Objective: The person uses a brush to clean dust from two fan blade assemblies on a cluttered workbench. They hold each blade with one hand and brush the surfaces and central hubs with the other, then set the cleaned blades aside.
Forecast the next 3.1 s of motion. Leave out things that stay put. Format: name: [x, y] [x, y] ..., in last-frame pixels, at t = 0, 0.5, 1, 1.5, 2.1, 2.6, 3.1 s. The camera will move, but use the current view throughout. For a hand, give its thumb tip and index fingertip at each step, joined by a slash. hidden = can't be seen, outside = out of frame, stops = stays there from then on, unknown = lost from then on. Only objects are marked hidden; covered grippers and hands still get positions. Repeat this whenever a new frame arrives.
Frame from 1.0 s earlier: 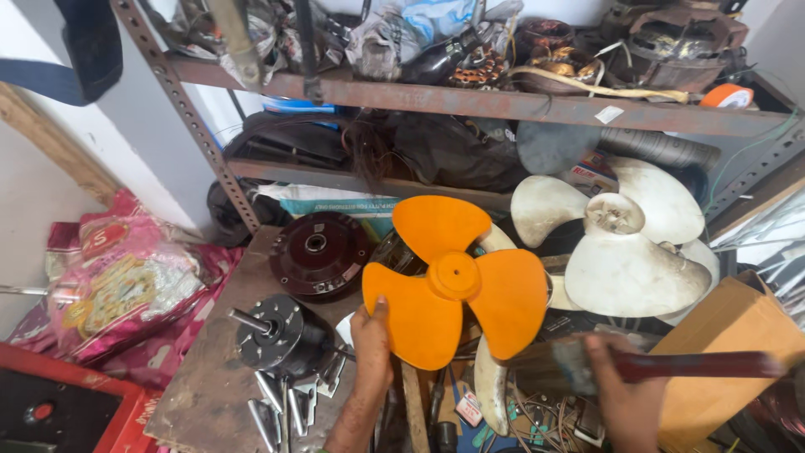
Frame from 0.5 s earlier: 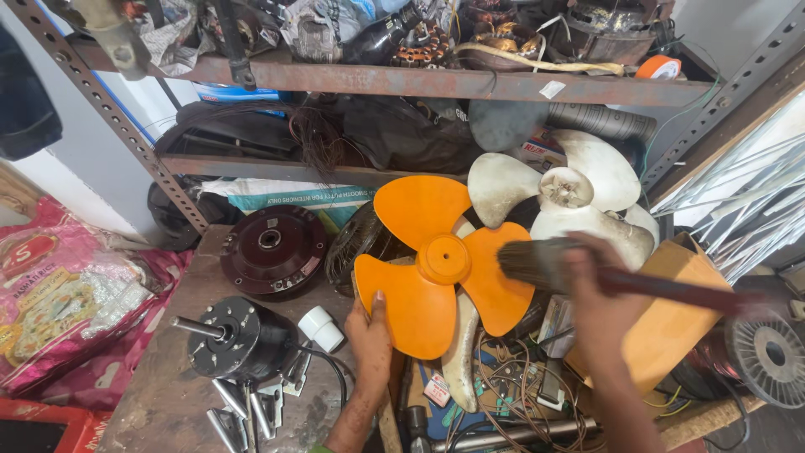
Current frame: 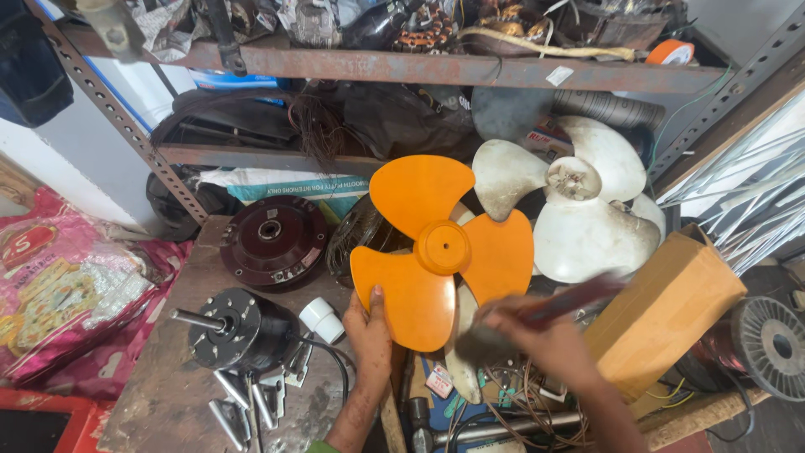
orange three-blade fan: [443, 248] [446, 253] [445, 257] [459, 268] [459, 268] [459, 268] [471, 288]
paintbrush with maroon handle: [541, 315] [528, 280] [555, 271] [572, 264] [612, 302] [578, 315] [646, 267]
right hand: [492, 319]/[486, 314] [494, 285]/[495, 290] [510, 253]/[506, 251] [533, 247]/[530, 243] [564, 271]/[548, 270] [543, 300]/[537, 305] [606, 235]/[598, 230]

